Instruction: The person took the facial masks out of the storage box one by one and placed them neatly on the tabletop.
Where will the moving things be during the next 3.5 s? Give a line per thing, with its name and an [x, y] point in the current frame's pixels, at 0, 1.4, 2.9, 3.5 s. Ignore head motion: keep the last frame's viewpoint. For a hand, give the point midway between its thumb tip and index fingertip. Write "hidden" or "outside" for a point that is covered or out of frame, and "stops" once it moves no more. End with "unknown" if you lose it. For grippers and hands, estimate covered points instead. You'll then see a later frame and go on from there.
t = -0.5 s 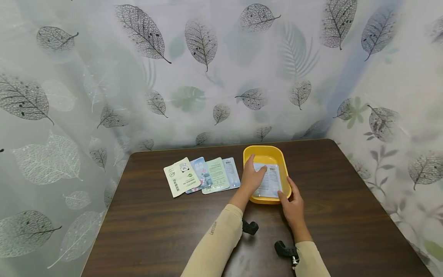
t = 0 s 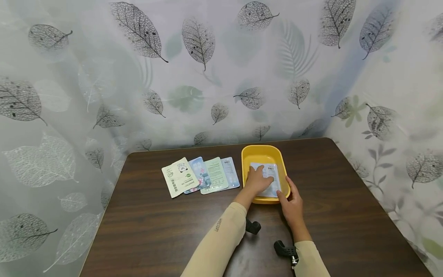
pale blue facial mask packet: [266, 180] [263, 170] [220, 187] [221, 189]
left hand: [270, 171] [262, 161] [213, 177] [215, 187]

